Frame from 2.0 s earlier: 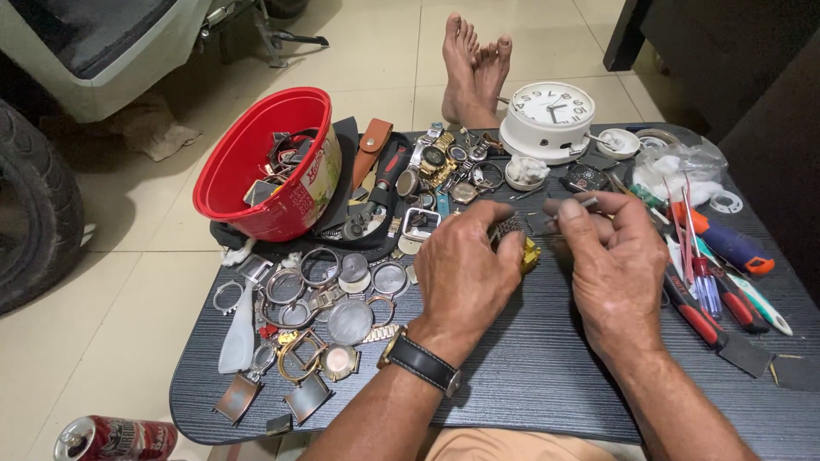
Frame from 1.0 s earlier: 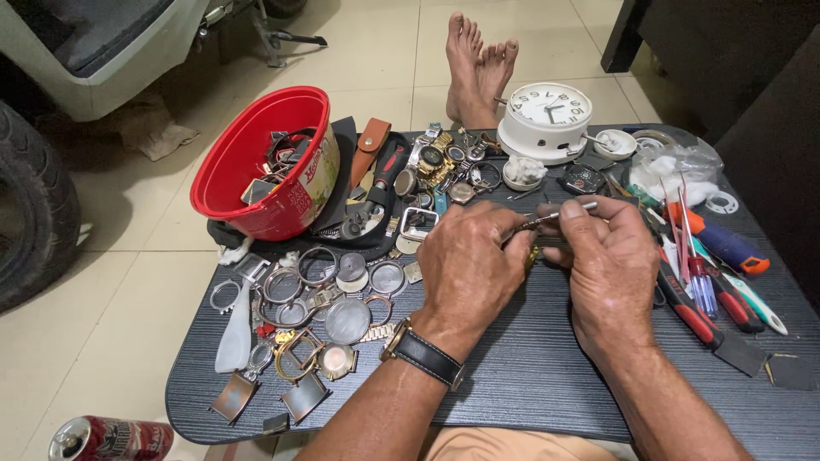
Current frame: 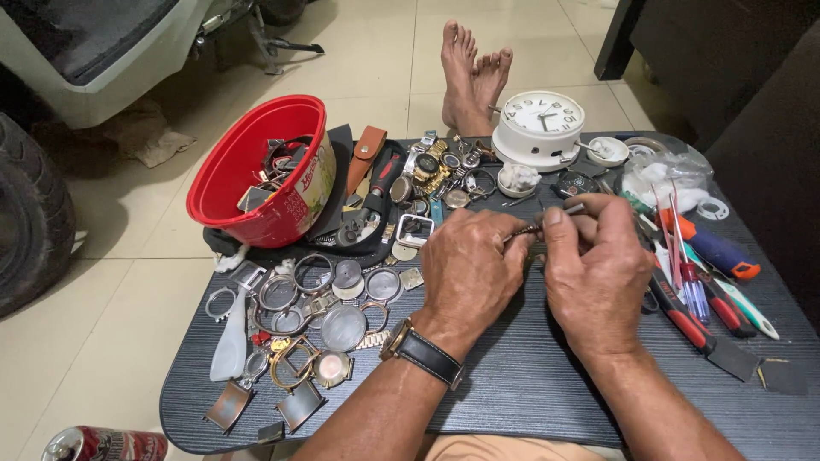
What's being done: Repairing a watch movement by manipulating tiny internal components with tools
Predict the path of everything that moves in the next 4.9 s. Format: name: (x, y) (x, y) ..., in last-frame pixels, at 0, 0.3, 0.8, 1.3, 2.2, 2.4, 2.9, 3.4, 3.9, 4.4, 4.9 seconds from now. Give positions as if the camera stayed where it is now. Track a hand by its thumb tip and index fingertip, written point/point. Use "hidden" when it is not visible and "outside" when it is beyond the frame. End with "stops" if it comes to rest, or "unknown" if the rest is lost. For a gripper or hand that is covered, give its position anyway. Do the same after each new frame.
metal link watch: (518, 233) (515, 233) (511, 231) (508, 211) (509, 214) (507, 215) (505, 227) (508, 228) (507, 229) (508, 233) (508, 237)
thin steel pin punch: (562, 214) (555, 212) (545, 214) (527, 221) (520, 225) (521, 226) (559, 212) (553, 213) (552, 214) (550, 217) (544, 217)
left hand: (523, 244)/(523, 234) (521, 241)/(523, 232) (514, 233)/(519, 239) (516, 208)/(508, 207) (511, 213)/(503, 205) (509, 220)/(503, 215) (511, 230)/(509, 220) (511, 235)/(512, 225) (510, 235)/(513, 224) (514, 238)/(515, 228) (515, 234)/(518, 241)
right hand: (561, 213)/(574, 207) (539, 213)/(550, 214) (527, 213)/(535, 215) (518, 238)/(515, 225) (512, 238)/(510, 227) (516, 239)/(512, 229) (542, 210)/(553, 197) (546, 206)/(550, 206) (545, 206)/(547, 209) (538, 211)/(546, 216) (523, 213)/(537, 223)

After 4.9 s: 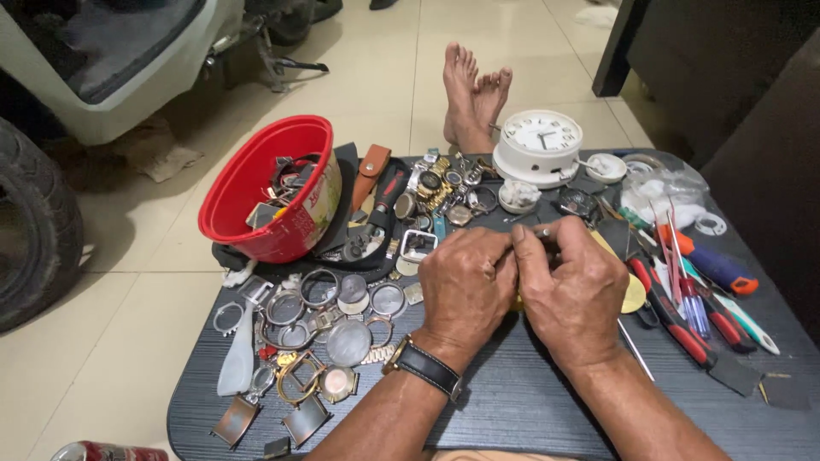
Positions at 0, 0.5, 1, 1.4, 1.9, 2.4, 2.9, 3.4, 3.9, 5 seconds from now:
metal link watch: (505, 254) (506, 246) (505, 236) (514, 230) (505, 228) (505, 239) (504, 243) (505, 244) (505, 245) (513, 248)
thin steel pin punch: (539, 233) (539, 228) (573, 236) hidden hidden hidden (557, 234) (551, 232) stops
left hand: (512, 251)/(514, 257) (510, 245)/(515, 251) (504, 226)/(499, 222) (515, 233)/(512, 229) (493, 235)/(498, 220) (506, 249)/(500, 234) (506, 252)/(508, 239) (506, 254)/(510, 242) (506, 253)/(513, 242) (519, 255)/(519, 248)
right hand: (519, 229)/(533, 240) (520, 222)/(525, 231) (557, 235)/(553, 221) (516, 252)/(518, 222) (517, 244)/(521, 230) (525, 267)/(526, 227) (546, 225)/(540, 223) (547, 223)/(540, 230) (545, 222)/(538, 230) (538, 223)/(533, 230)

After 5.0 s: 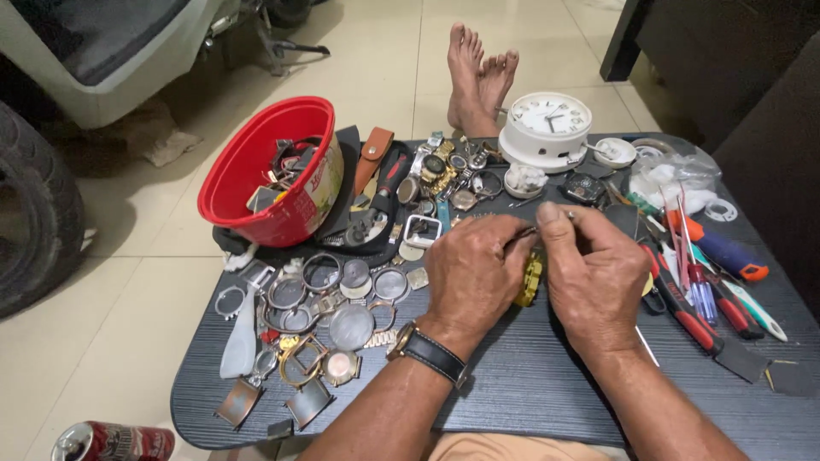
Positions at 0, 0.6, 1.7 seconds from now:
metal link watch: (521, 236) (515, 219) (522, 231)
thin steel pin punch: (561, 216) (550, 232) hidden
left hand: (527, 242)/(528, 236) (527, 220)/(519, 216) (509, 219)/(507, 199)
right hand: (549, 210)/(543, 217) (542, 236)/(527, 229) (535, 248)/(527, 226)

